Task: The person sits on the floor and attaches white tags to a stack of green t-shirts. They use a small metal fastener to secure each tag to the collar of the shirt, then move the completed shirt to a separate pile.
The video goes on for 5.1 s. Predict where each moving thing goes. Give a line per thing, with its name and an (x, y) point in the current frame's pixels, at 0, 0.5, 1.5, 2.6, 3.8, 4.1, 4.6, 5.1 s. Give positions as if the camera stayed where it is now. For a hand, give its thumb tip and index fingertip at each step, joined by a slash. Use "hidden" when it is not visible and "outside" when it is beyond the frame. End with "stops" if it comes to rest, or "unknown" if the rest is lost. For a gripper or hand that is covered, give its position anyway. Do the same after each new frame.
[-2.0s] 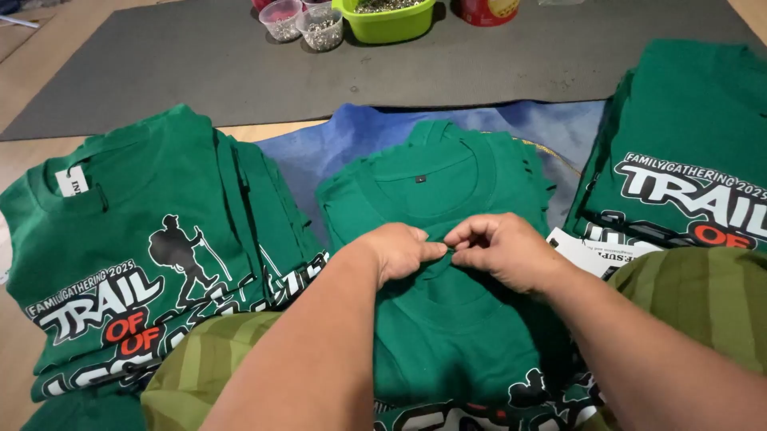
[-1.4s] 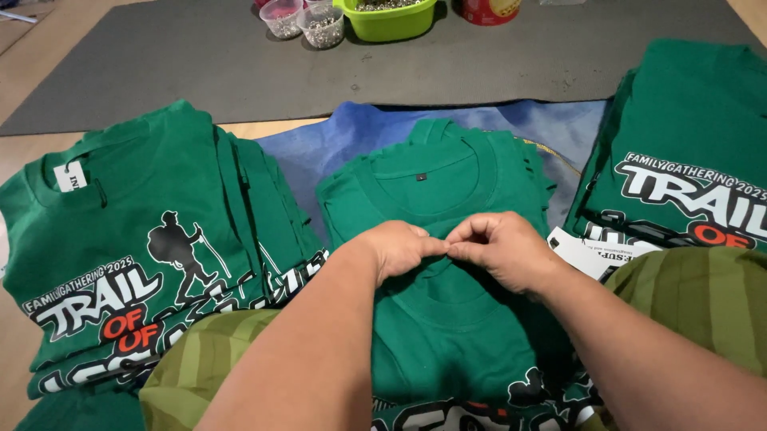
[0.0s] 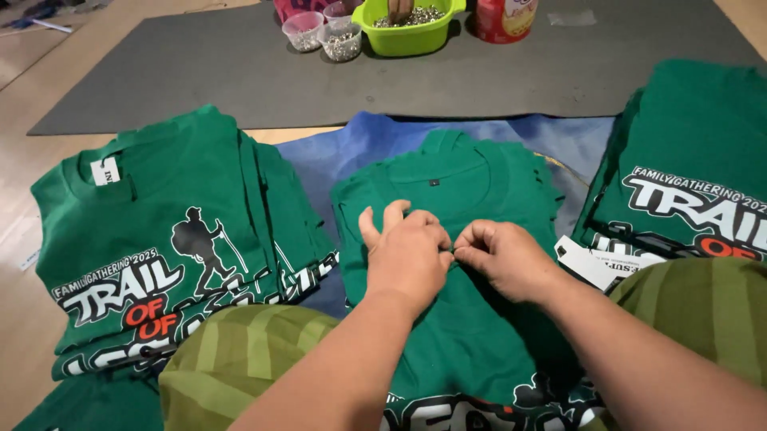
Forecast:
white hang tag with string: (590, 263) (590, 263) (590, 263) (590, 263) (598, 241) (587, 270) (558, 274) (531, 277)
left hand: (445, 255)/(443, 253) (440, 255)/(440, 256) (440, 254)/(439, 257) (438, 252)/(439, 261) (429, 251)/(425, 264) (447, 271)/(425, 260) (439, 265)/(431, 270) (405, 253)/(410, 259)
right hand: (460, 260)/(463, 259) (458, 260)/(456, 257) (458, 251)/(462, 257) (458, 251)/(461, 258) (470, 254)/(479, 256) (483, 255)/(485, 248) (496, 260)/(495, 247) (520, 274)/(523, 256)

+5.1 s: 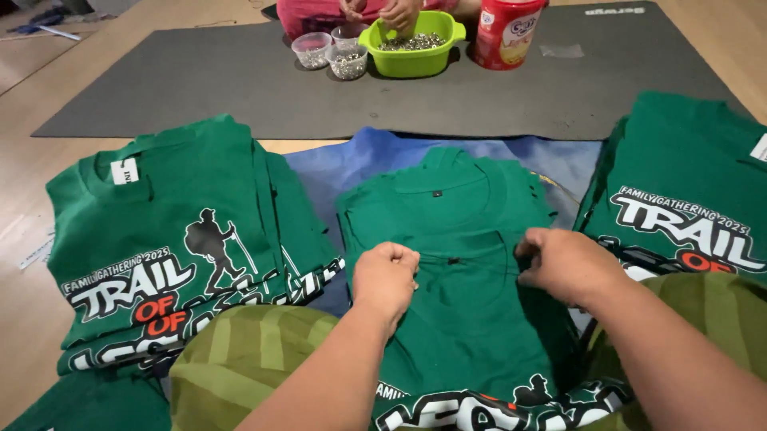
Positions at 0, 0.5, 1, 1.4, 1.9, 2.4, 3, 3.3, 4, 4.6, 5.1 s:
white hang tag with string: (533, 284) (510, 287) (497, 281) (500, 293) (484, 281) (471, 291) (472, 293) (472, 300) (461, 295) stops
left hand: (412, 258)/(417, 265) (360, 254)/(365, 256) (360, 236)/(368, 235) (420, 292)/(426, 298) (448, 287)/(447, 301) (468, 287)/(473, 290) (463, 301)/(467, 300) (471, 284)/(472, 294) (467, 296)/(458, 295) (460, 294)/(448, 273) (440, 312)/(437, 312)
right hand: (522, 281)/(525, 264) (518, 276)/(510, 269) (487, 268)/(483, 266) (486, 274)/(483, 276) (475, 262)/(477, 282) (468, 272)/(485, 288) (461, 276)/(478, 276) (462, 280)/(482, 277) (460, 284)/(479, 283) (460, 285)/(474, 284) (467, 278)/(468, 277)

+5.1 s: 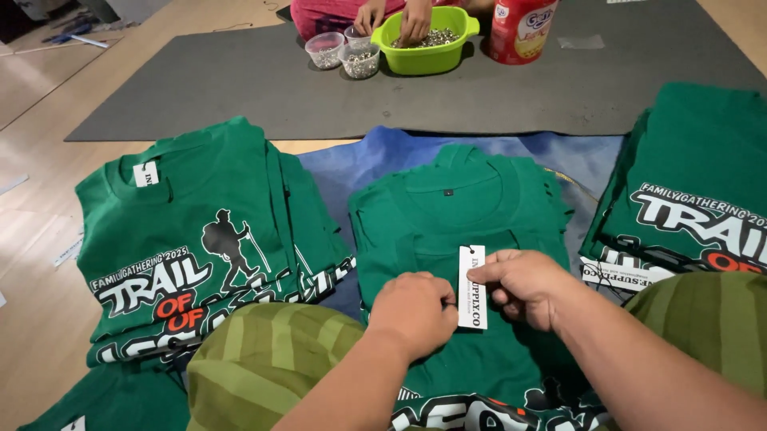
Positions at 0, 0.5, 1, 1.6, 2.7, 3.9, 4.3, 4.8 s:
green printed t-shirt: (479, 357) (479, 357) (479, 357) (479, 357) (473, 345) (469, 330) (472, 323) (468, 323)
white hang tag with string: (472, 287) (470, 279) (470, 277) (467, 263) (473, 279) stops
left hand: (447, 309)/(444, 309) (449, 332)/(440, 332) (451, 313)/(449, 317) (458, 312)/(463, 305) (444, 257)/(445, 222) (427, 273)/(411, 207) (421, 267)/(409, 233) (403, 275)/(414, 221)
right hand: (476, 275)/(477, 273) (478, 267)/(478, 271) (477, 267)/(480, 270) (474, 269)/(478, 270) (482, 250)/(485, 234) (513, 230)/(517, 196) (514, 247)/(533, 231) (524, 267)/(530, 259)

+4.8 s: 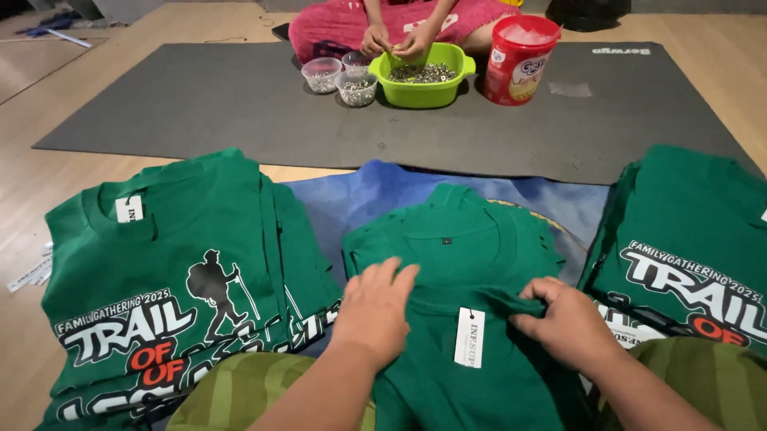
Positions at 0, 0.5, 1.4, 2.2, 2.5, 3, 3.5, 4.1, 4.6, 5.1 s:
green printed t-shirt: (467, 389) (476, 385) (460, 362) (361, 392) outside outside outside outside stops
white hang tag with string: (470, 338) (473, 335) (445, 282) (357, 292) (154, 384) outside outside stops
left hand: (396, 325)/(411, 269) (410, 323)/(402, 301) (379, 319)/(385, 312) (320, 366)/(327, 330) outside outside outside (267, 401)/(251, 352) outside/(418, 376) outside/(442, 364)
right hand: (521, 323)/(527, 314) (534, 305)/(544, 302) (519, 338)/(538, 298) (425, 367)/(399, 340) outside/(203, 415) outside/(105, 401) outside (262, 393)/(249, 339) (423, 394)/(427, 337) (448, 385)/(461, 330)

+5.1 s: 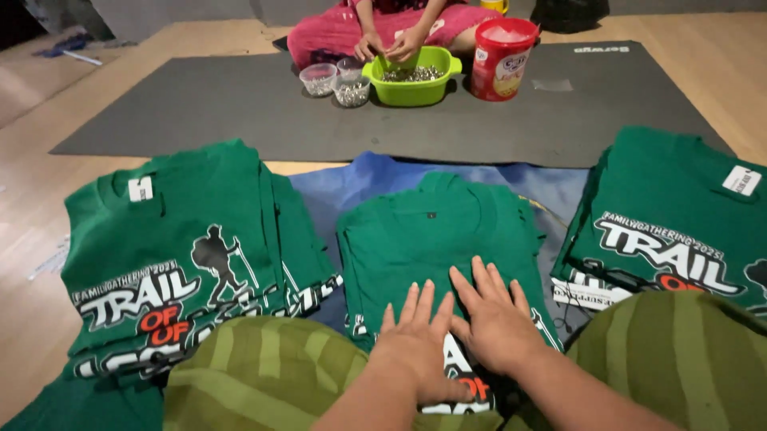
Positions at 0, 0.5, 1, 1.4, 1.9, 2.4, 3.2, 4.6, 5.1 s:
green printed t-shirt: (441, 293) (441, 293) (427, 293) (433, 284) (432, 301) (455, 326) (434, 328) (439, 335) (439, 335)
white hang tag with string: hidden hidden hidden hidden hidden hidden hidden (504, 204) (420, 249)
left hand: (468, 397)/(443, 295) (436, 397)/(430, 301) (418, 362)/(416, 364) (419, 303)/(411, 314) (417, 343)/(397, 343) (434, 309)/(434, 268) (438, 366)/(434, 285) (437, 367)/(432, 287) (418, 235)/(403, 248)
right hand: (448, 320)/(458, 273) (444, 310)/(451, 268) (443, 315)/(449, 272) (456, 347)/(431, 298) (455, 368)/(465, 371) (479, 300)/(471, 272) (540, 277)/(531, 273) (478, 258)/(468, 248) (411, 310)/(414, 308)

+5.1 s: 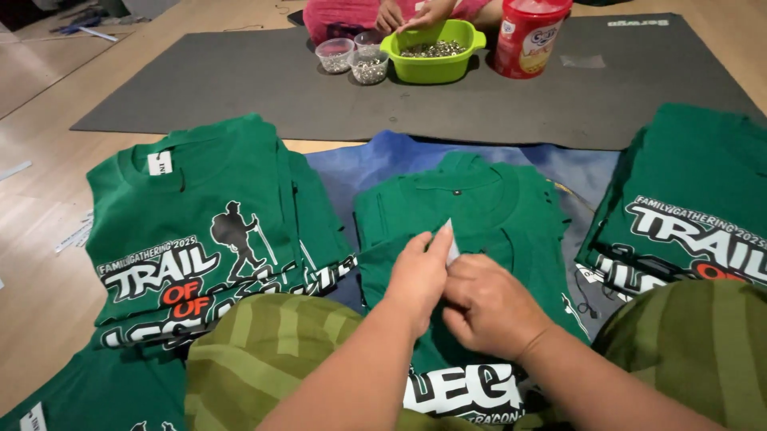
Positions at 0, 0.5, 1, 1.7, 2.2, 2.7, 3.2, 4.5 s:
green printed t-shirt: (461, 350) (461, 350) (461, 350) (461, 350) (461, 350) (461, 350) (461, 350) (479, 336)
white hang tag with string: (451, 243) (461, 257) (476, 265) (473, 274) (485, 256) (519, 261) (530, 286) hidden
left hand: (449, 228)/(432, 241) (442, 255)/(439, 251) (453, 264)/(456, 271) (460, 284)/(465, 286) (446, 274)/(448, 281) (444, 282)/(444, 290) (428, 275)/(434, 282) (475, 290)/(466, 279)
right hand: (440, 306)/(444, 304) (466, 291)/(475, 298) (477, 281)/(477, 272) (476, 294)/(443, 259) (491, 256)/(478, 247) (527, 250)/(527, 244) (526, 249)/(522, 248) (474, 267)/(472, 278)

